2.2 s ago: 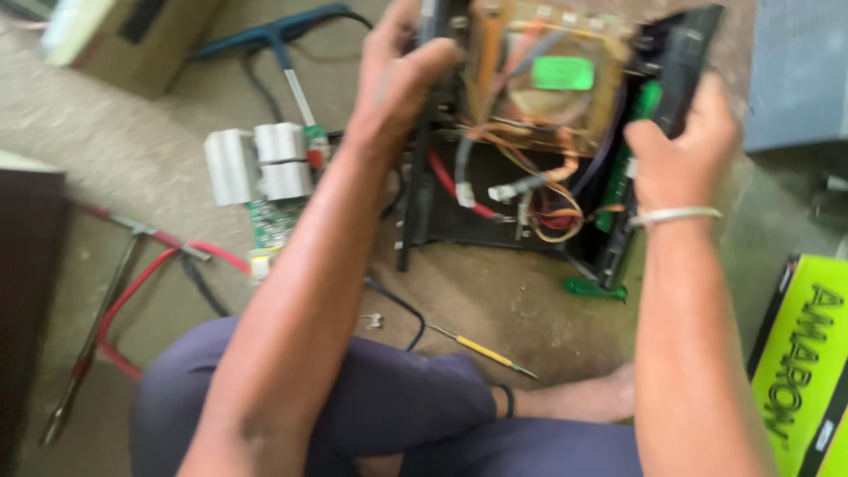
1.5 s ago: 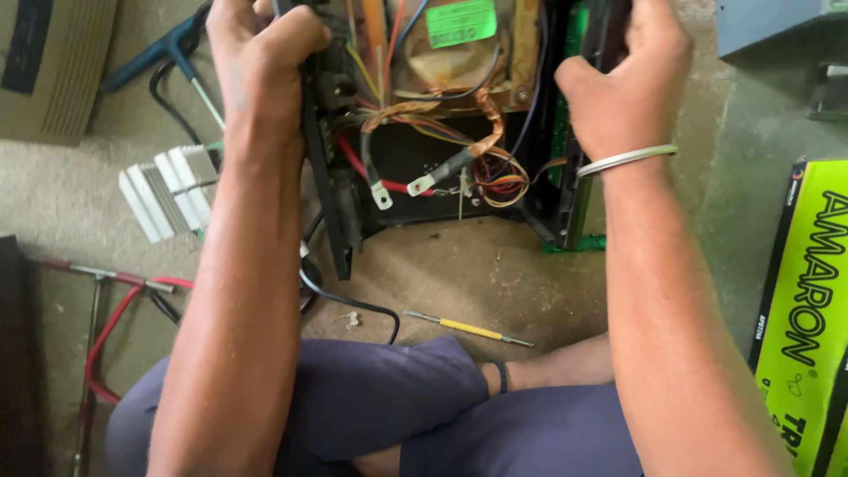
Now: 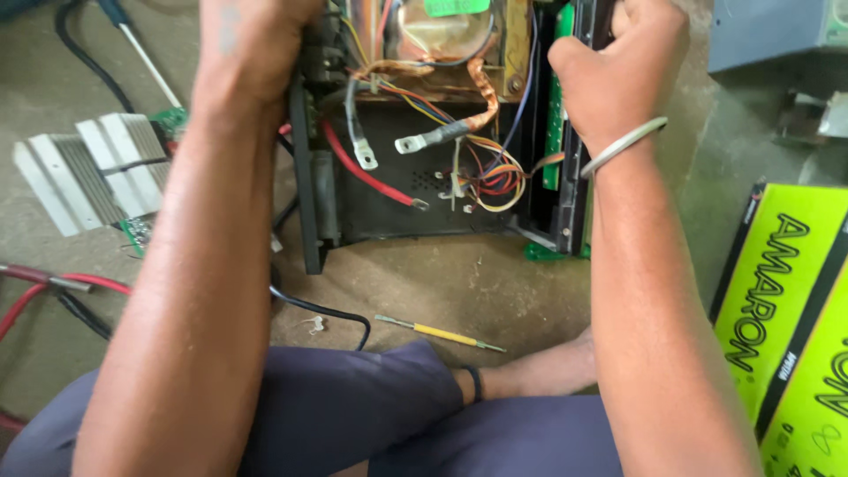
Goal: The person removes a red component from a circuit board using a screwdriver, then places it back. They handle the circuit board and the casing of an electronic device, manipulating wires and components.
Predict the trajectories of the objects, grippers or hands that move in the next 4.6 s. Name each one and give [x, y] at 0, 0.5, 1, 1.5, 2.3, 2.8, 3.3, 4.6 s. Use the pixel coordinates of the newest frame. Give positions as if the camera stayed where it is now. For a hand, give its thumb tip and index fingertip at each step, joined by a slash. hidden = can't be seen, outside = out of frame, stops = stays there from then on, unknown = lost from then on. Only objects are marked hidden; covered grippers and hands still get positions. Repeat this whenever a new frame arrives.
open black inverter casing with transformer: [437, 99] [417, 122] [417, 122] [410, 142] [411, 144] [406, 146] [383, 157] [392, 158]
small metal nut: hidden hidden hidden hidden hidden [391, 239] hidden [406, 300]
left hand: outside/[292, 2] outside [116, 168]/[82, 80] [147, 133]/[155, 60] [165, 136]/[177, 64] [175, 141]/[188, 75] [161, 146]/[176, 75] [175, 152]/[187, 85]
right hand: [567, 43]/[598, 35] [464, 140]/[470, 130] [370, 274]/[376, 257] [356, 272]/[358, 256] [376, 278]/[364, 250] [395, 258]/[386, 238] [401, 269]/[382, 249] [393, 279]/[384, 260]

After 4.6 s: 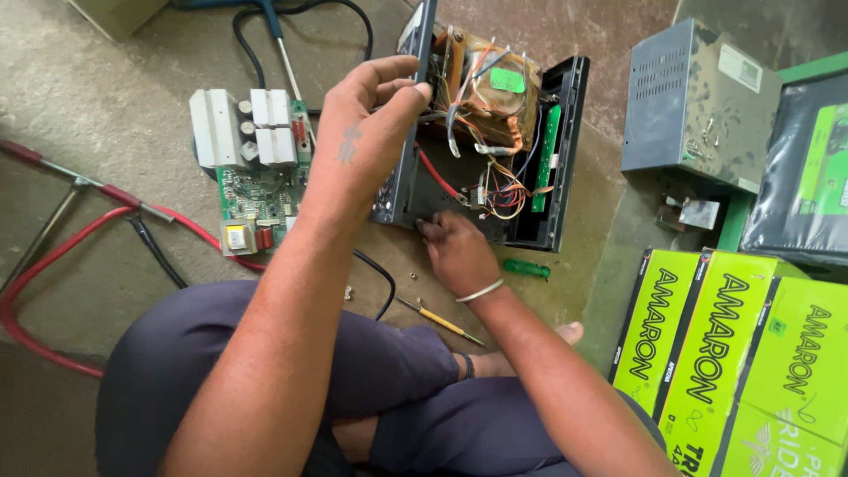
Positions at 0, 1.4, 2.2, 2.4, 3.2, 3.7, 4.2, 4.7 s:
open black inverter casing with transformer: [484, 146] [475, 146] [468, 147] [470, 150] [498, 142] [302, 128] [192, 232] [183, 213]
left hand: [420, 92]/[410, 63] [414, 91]/[407, 63] [409, 89]/[403, 60] [414, 90]/[408, 60] [421, 91]/[414, 64] [229, 190]/[210, 175] [194, 293]/[159, 294] [173, 301]/[153, 299]
right hand: [426, 243]/[422, 228] [471, 249]/[463, 233] [485, 236]/[496, 233] [482, 234]/[492, 229] [490, 222]/[487, 227] [333, 213]/[333, 215] [291, 224]/[293, 227] [286, 229]/[290, 231]

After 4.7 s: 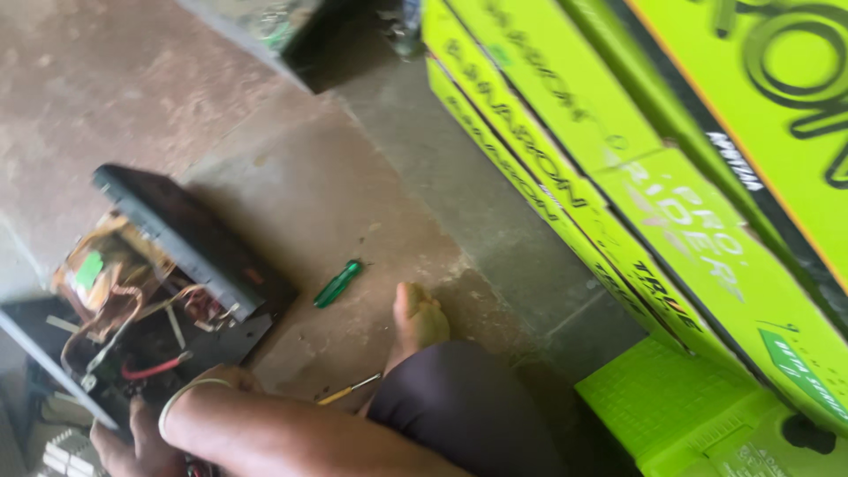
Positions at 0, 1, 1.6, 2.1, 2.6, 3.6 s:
open black inverter casing with transformer: [139, 305] [395, 202] [382, 195] [425, 202] [428, 211] [401, 200]
left hand: [144, 400]/[122, 401] [343, 212]/[305, 183] [306, 194]/[276, 167] [325, 196]/[296, 171] [331, 202]/[306, 175] [279, 141]/[274, 157]
right hand: [249, 304]/[254, 303] [471, 276]/[464, 280] [437, 286]/[448, 291] [435, 283]/[430, 279] [427, 312]/[419, 299] [486, 218]/[473, 208]

